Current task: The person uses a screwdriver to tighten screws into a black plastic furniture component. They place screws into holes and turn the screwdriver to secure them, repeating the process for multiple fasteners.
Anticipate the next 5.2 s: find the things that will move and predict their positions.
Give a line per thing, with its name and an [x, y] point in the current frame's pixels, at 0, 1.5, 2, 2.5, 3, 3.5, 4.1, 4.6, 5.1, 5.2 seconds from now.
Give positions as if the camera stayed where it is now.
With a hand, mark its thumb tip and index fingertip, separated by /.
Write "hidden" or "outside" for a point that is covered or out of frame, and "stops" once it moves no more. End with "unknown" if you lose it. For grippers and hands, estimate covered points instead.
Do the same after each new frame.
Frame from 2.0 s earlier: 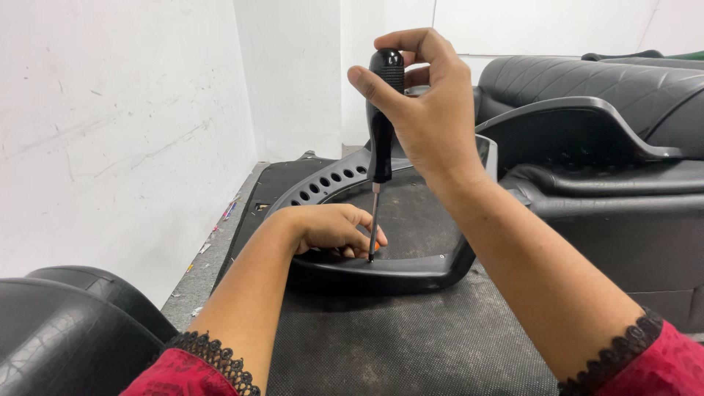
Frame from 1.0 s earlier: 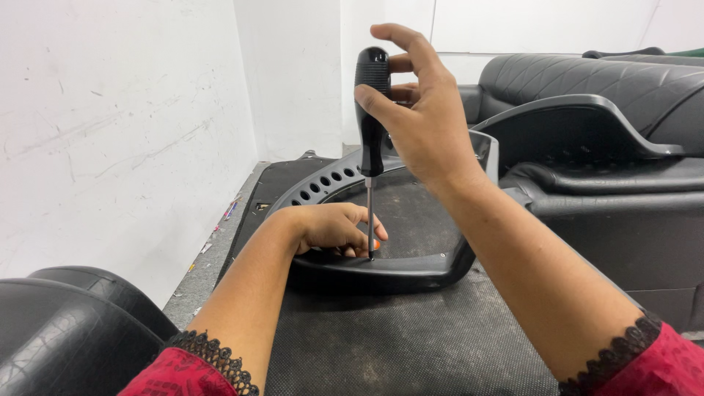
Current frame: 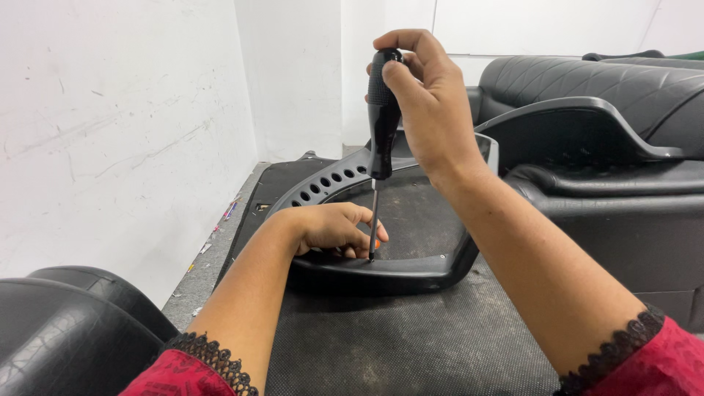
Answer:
black-handled screwdriver: [381, 152] [378, 150] [375, 150] [379, 150] [378, 148] [361, 151] [364, 150] [370, 151] stops
right hand: [384, 65]/[374, 47] [349, 99]/[382, 47] [354, 92]/[382, 42] [375, 92]/[368, 44] [363, 98]/[386, 37] [333, 129]/[352, 45] [337, 135]/[362, 43] [360, 136]/[376, 37] [350, 144]/[376, 46] [354, 145]/[376, 46]

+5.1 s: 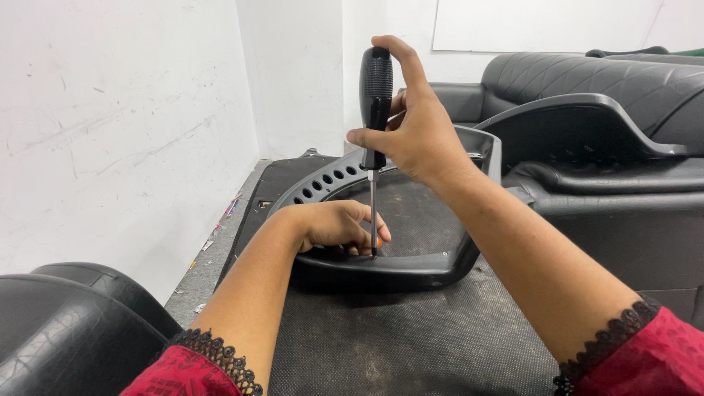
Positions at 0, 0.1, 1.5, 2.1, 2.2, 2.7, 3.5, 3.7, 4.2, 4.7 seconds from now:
black-handled screwdriver: [374, 148] [375, 148] [382, 149] [381, 150] [381, 150] [397, 139] [423, 139] [419, 137] [371, 229] [209, 266]
small screw: [374, 257] [374, 257] [373, 257] [373, 259] [373, 259] [369, 247] [381, 235] [380, 230] [378, 217] [377, 203]
left hand: [367, 248]/[384, 241] [367, 248]/[384, 240] [368, 247]/[384, 239] [369, 248]/[384, 241] [371, 247]/[384, 240] [371, 247]/[383, 250] [379, 242]/[375, 244] [376, 234]/[376, 235] [361, 196]/[362, 204] [374, 201]/[375, 208]
right hand: [353, 142]/[378, 42] [356, 142]/[379, 42] [363, 146]/[394, 46] [358, 145]/[394, 43] [364, 145]/[393, 43] [387, 127]/[429, 39] [421, 124]/[472, 48] [410, 144]/[437, 64] [388, 223]/[355, 212] [380, 212]/[379, 198]

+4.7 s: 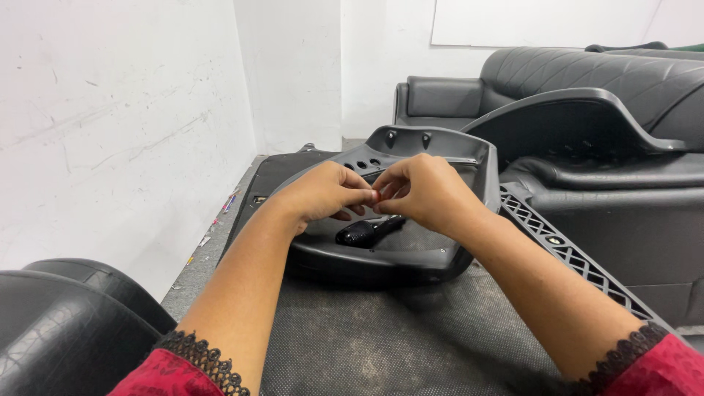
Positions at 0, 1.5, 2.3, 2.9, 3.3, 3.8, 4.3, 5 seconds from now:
small screw: [376, 198] hidden [508, 218] [558, 241] [579, 268] hidden hidden hidden
left hand: [374, 196]/[374, 202] [419, 205]/[419, 196] [501, 221]/[504, 216] [539, 188]/[542, 180] [530, 199]/[534, 193] [528, 202]/[534, 197] [513, 197]/[515, 195] [383, 141]/[386, 140]
right hand: [380, 207]/[378, 193] [444, 208]/[447, 200] [517, 222]/[516, 211] [562, 246]/[567, 245] [585, 276]/[595, 276] [584, 270]/[595, 268] [516, 196]/[517, 188] [444, 162]/[447, 154]

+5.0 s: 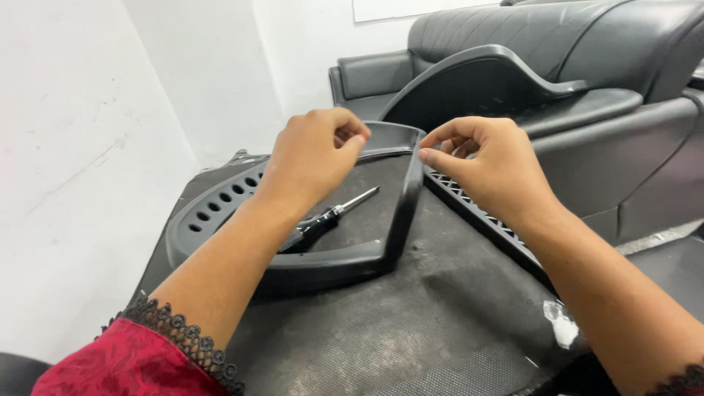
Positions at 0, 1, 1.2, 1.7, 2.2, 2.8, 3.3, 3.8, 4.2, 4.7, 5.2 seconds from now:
black-handled screwdriver: [323, 221] [385, 188] [386, 168] [424, 127] [438, 136] [449, 138] [452, 140] [447, 139] [452, 141] stops
black plastic armrest frame with holes: [303, 207] [303, 207] [303, 207] [303, 207] [303, 207] [303, 207] [361, 200] stops
small screw: [377, 241] [377, 241] [377, 241] [377, 241] [377, 241] [377, 241] [377, 241] [428, 246] stops
left hand: [359, 138]/[363, 137] [357, 154]/[354, 160] [357, 132]/[357, 167] [423, 245]/[390, 233] [412, 280]/[401, 238] [411, 277]/[421, 230] [412, 280]/[416, 236] [411, 278]/[407, 244] [412, 278]/[405, 242] [412, 278]/[417, 239] [414, 277]/[417, 232]
right hand: [422, 156]/[425, 148] [384, 207]/[381, 183] [383, 188]/[385, 163] [421, 98]/[452, 58] [430, 108]/[467, 33] [439, 95]/[475, 36] [435, 98]/[477, 39] [421, 95]/[463, 34] [430, 89]/[474, 38] [435, 108]/[479, 43] [441, 106]/[482, 37]

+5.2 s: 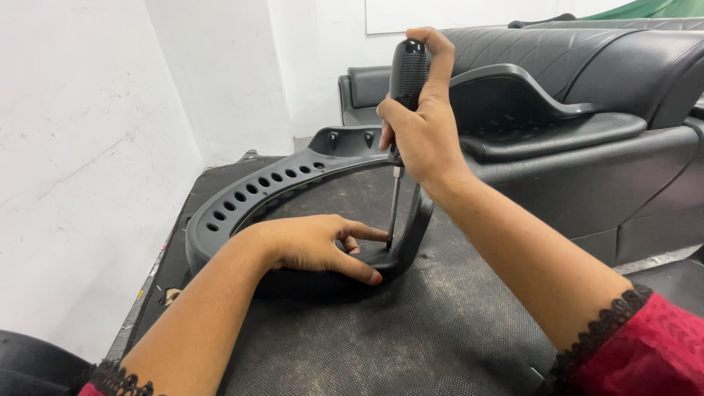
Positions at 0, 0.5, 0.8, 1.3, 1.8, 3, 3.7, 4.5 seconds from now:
black-handled screwdriver: [399, 143] [403, 144] [387, 139] [363, 147] [375, 145] [367, 146] [385, 149] [331, 153]
black plastic armrest frame with holes: [313, 209] [312, 211] [311, 208] [319, 211] [316, 211] [317, 212] [317, 212] [271, 223]
small screw: [388, 250] [386, 250] [384, 246] [384, 249] [381, 249] [385, 249] [385, 251] [343, 263]
left hand: [375, 283]/[379, 235] [373, 284]/[380, 238] [371, 282]/[375, 241] [372, 284]/[372, 251] [369, 282]/[376, 243] [371, 284]/[368, 252] [367, 286]/[365, 256] [319, 300]/[313, 255]
right hand: [386, 108]/[417, 37] [377, 75]/[413, 42] [363, 71]/[384, 39] [339, 74]/[332, 43] [353, 71]/[361, 41] [330, 58]/[350, 54] [355, 57]/[377, 55] [297, 61]/[309, 48]

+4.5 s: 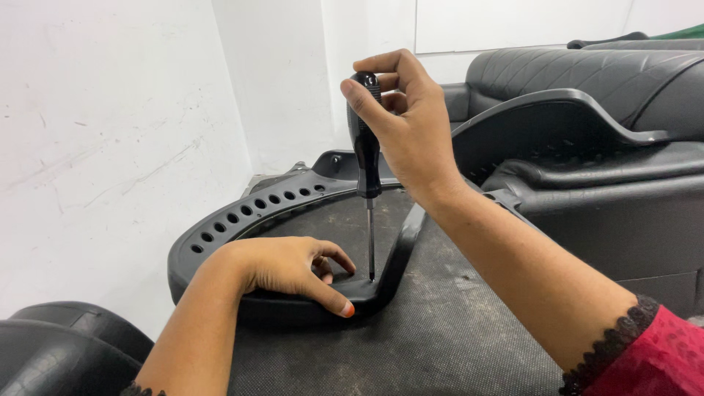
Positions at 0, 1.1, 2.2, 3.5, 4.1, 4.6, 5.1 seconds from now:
left hand: [346, 314]/[344, 269] [350, 312]/[360, 272] [340, 315]/[342, 281] [356, 286]/[351, 271] [348, 279]/[361, 276] [350, 278]/[350, 281] [350, 279]/[349, 281]
right hand: [344, 89]/[356, 76] [361, 94]/[368, 67] [371, 105]/[375, 70] [354, 96]/[348, 70] [351, 103]/[350, 73] [347, 112]/[365, 75] [336, 116]/[349, 76]

